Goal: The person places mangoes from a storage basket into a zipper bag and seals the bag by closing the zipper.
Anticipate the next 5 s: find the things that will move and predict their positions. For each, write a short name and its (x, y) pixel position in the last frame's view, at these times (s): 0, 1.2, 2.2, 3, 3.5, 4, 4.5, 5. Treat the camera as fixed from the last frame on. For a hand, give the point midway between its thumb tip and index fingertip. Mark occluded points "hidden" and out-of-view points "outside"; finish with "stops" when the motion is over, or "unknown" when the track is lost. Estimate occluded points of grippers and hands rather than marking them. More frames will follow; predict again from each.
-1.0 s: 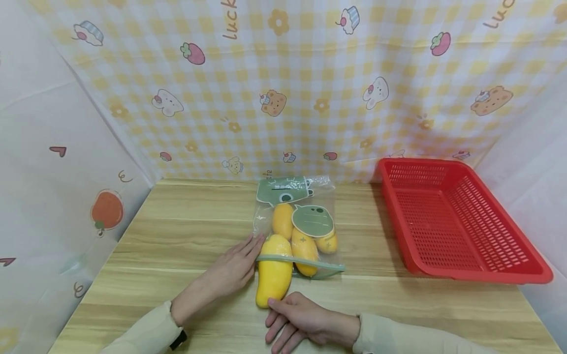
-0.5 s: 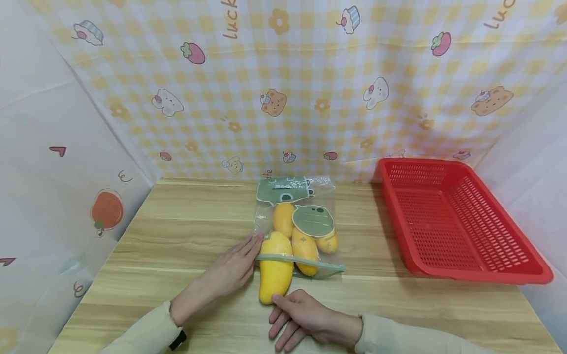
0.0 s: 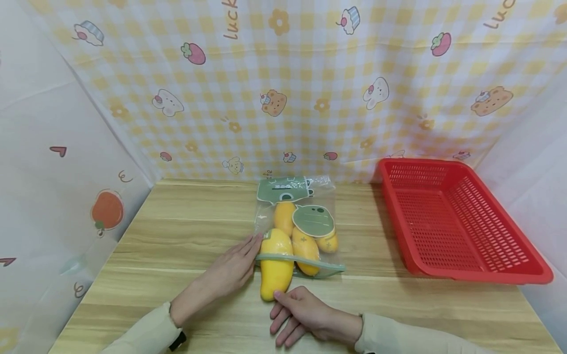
large yellow mango: (276, 265) (276, 259) (275, 260) (275, 255) (276, 254) stops
right hand: (268, 308) (269, 301) (257, 308) (260, 301) (262, 298) (264, 295) (265, 292) (265, 289)

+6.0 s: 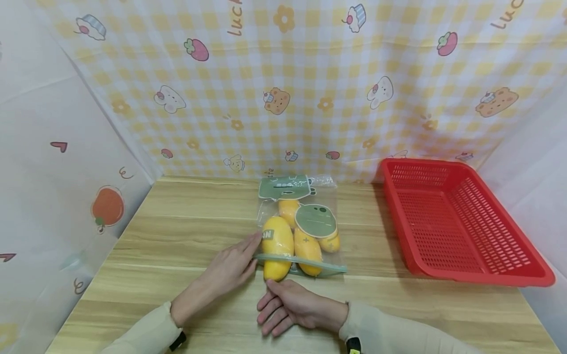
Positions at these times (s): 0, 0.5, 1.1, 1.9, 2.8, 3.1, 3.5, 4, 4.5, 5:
left hand: (254, 248) (255, 248) (256, 248) (256, 250) (253, 251) (249, 250) (242, 246) (241, 251) (244, 258) (245, 265)
right hand: (257, 297) (259, 292) (260, 286) (260, 283) (261, 282) (263, 289) (267, 297) (280, 300) (298, 306) (314, 273)

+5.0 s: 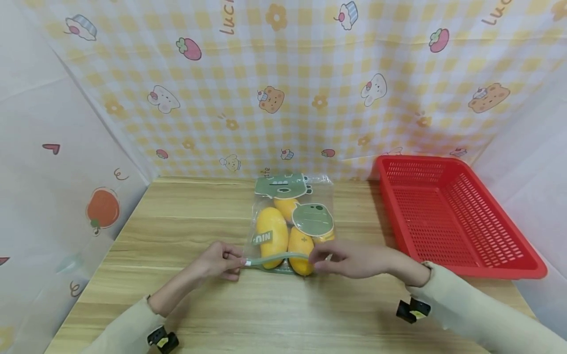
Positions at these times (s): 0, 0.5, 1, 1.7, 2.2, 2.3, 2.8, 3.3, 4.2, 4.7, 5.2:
right hand: (310, 270) (304, 238) (275, 255) (244, 272) (248, 264) (247, 264) (246, 266) (246, 266) (248, 267) stops

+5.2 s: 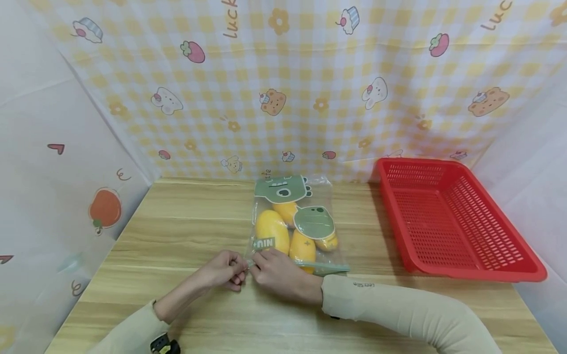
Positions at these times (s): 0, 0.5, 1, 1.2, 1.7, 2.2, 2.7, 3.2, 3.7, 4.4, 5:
right hand: (253, 269) (258, 269) (263, 270) (266, 271) (269, 270) (269, 270) (271, 271) (271, 271) (273, 271) stops

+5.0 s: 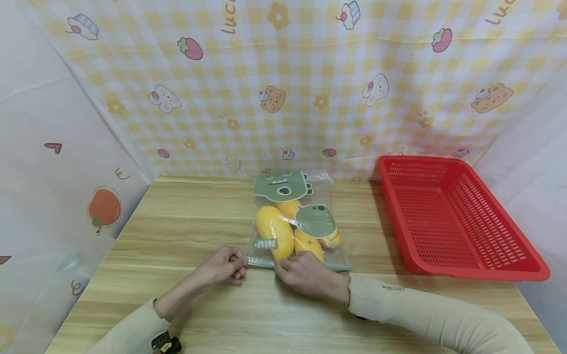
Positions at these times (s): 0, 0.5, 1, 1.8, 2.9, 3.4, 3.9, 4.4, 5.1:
right hand: (276, 268) (276, 269) (277, 270) (280, 270) (286, 268) (289, 268) (291, 268) (294, 268) (296, 267)

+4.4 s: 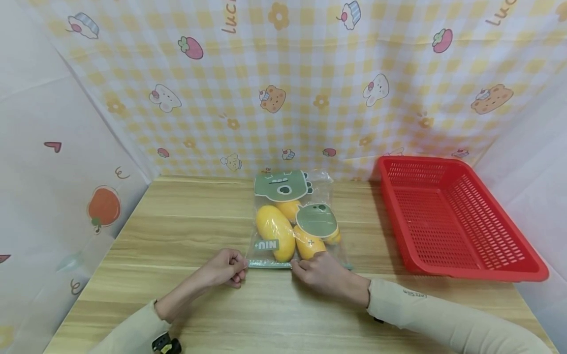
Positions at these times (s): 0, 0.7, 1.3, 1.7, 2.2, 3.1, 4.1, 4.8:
right hand: (294, 268) (296, 267) (298, 267) (300, 268) (301, 267) (303, 266) (308, 267) (310, 268)

